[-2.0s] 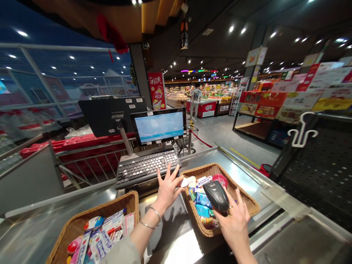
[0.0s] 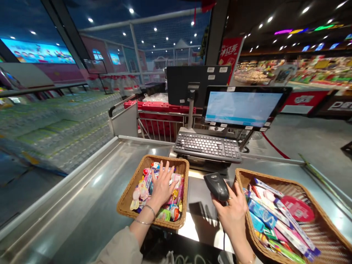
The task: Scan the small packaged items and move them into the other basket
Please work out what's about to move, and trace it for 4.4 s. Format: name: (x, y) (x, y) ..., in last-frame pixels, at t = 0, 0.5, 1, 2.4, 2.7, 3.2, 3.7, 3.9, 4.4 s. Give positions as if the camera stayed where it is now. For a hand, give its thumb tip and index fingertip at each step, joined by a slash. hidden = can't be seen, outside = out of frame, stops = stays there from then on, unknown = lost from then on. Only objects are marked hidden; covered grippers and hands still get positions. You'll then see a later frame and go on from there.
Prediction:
black handheld barcode scanner: (217, 187) (201, 187) (198, 187) (199, 185) (199, 185) (203, 185) (206, 186) stops
left hand: (175, 180)/(174, 168) (153, 186)/(154, 174) (142, 192)/(144, 183) (144, 193)/(143, 194) (138, 189)/(138, 195) (146, 184)/(147, 188) (150, 182)/(149, 185) (158, 186)/(155, 177) (156, 190)/(154, 185)
right hand: (215, 195)/(222, 185) (201, 195)/(204, 187) (196, 195)/(198, 187) (198, 193)/(200, 186) (199, 194)/(201, 186) (202, 193)/(204, 184) (205, 194)/(207, 185) (205, 193)/(207, 184) (208, 193)/(210, 184)

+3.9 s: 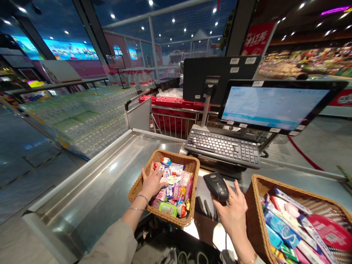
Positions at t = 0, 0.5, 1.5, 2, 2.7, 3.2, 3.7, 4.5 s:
black handheld barcode scanner: (217, 188) (220, 188) (236, 194) (242, 198) (247, 203) (247, 204) (249, 204) (282, 217)
small white and yellow candy packet: (163, 180) (163, 181) (189, 171) (205, 171) (221, 174) (224, 174) (228, 172) (244, 174)
left hand: (167, 181)/(164, 172) (164, 184)/(163, 180) (186, 175)/(185, 168) (201, 173)/(201, 167) (216, 178)/(217, 168) (220, 178)/(221, 169) (222, 175)/(223, 166) (236, 177)/(240, 166)
right hand: (216, 196)/(218, 187) (219, 197)/(223, 187) (235, 203)/(240, 193) (239, 208)/(243, 199) (249, 216)/(248, 209) (249, 217)/(247, 211) (254, 220)/(250, 209) (274, 224)/(286, 215)

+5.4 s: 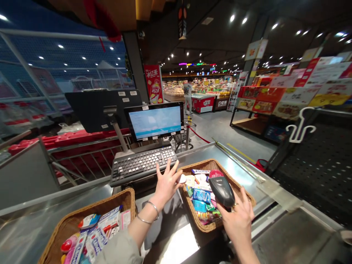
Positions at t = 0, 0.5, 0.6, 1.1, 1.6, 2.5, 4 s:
black handheld barcode scanner: (222, 191) (224, 189) (219, 187) (194, 187) (177, 192) (144, 212) (141, 218)
left hand: (182, 184)/(184, 172) (184, 177)/(186, 163) (180, 178)/(180, 164) (158, 189)/(158, 177) (141, 201)/(141, 187) (99, 248)/(94, 230) outside/(107, 263)
right hand: (217, 200)/(224, 191) (221, 196)/(225, 190) (216, 195)/(221, 187) (192, 195)/(196, 185) (175, 201)/(179, 191) (145, 223)/(146, 215) (140, 230)/(141, 220)

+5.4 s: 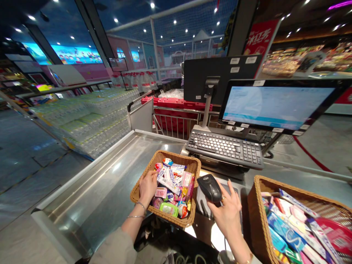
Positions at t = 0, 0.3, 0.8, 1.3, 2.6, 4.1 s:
black handheld barcode scanner: (210, 189) (209, 190) (209, 189) (210, 189) (217, 189) (234, 202)
long blue and white candy stick: (169, 186) (169, 188) (174, 183) (174, 183) (184, 167) (229, 175)
left hand: (156, 175)/(157, 174) (155, 178)/(156, 176) (165, 184)/(164, 175) (167, 185)/(166, 179) (174, 172)/(172, 170) (215, 177)/(212, 174)
right hand: (208, 197)/(210, 191) (207, 197)/(208, 190) (208, 198)/(209, 191) (209, 196)/(210, 190) (215, 199)/(216, 194) (238, 216)/(237, 206)

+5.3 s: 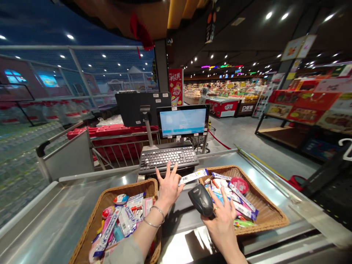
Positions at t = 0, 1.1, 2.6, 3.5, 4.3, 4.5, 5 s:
black handheld barcode scanner: (201, 200) (243, 204) (183, 196) (167, 208) (158, 213) (157, 213) (159, 210)
long blue and white candy stick: (193, 176) (220, 182) (220, 203) stops
long blue and white candy stick: (108, 231) (108, 231) (108, 231) (108, 231) (108, 231) (105, 227) (111, 220)
left hand: (183, 182)/(181, 181) (215, 183)/(217, 172) (166, 197)/(164, 184) (137, 217)/(135, 204) (107, 240)/(102, 228) (107, 239)/(104, 231) (97, 243)/(104, 240)
right hand: (207, 211)/(203, 201) (240, 211)/(247, 202) (184, 206)/(184, 199) (169, 218)/(169, 215) (161, 223)/(160, 218) (160, 222)/(159, 217) (161, 220)/(161, 217)

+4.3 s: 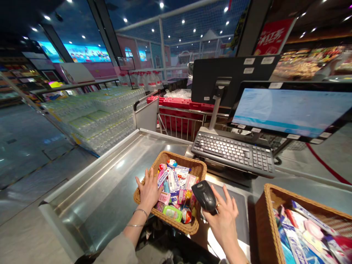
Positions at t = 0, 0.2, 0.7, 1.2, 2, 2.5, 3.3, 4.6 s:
black handheld barcode scanner: (204, 196) (203, 195) (205, 194) (206, 194) (211, 196) (208, 194) (210, 196) (232, 203)
long blue and white candy stick: (162, 177) (162, 177) (166, 174) (171, 180) (181, 171) (179, 176) (176, 183) (199, 176)
left hand: (160, 185)/(159, 175) (160, 184)/(159, 177) (154, 182)/(158, 183) (163, 180)/(163, 175) (182, 179)/(184, 177) (165, 196)/(170, 198) (169, 186)/(170, 181) (191, 178)/(187, 175)
right hand: (205, 207)/(205, 202) (205, 206)/(204, 200) (206, 205)/(206, 202) (207, 204)/(207, 201) (210, 205)/(212, 202) (207, 204)/(209, 200) (210, 205)/(211, 201) (234, 217)/(232, 209)

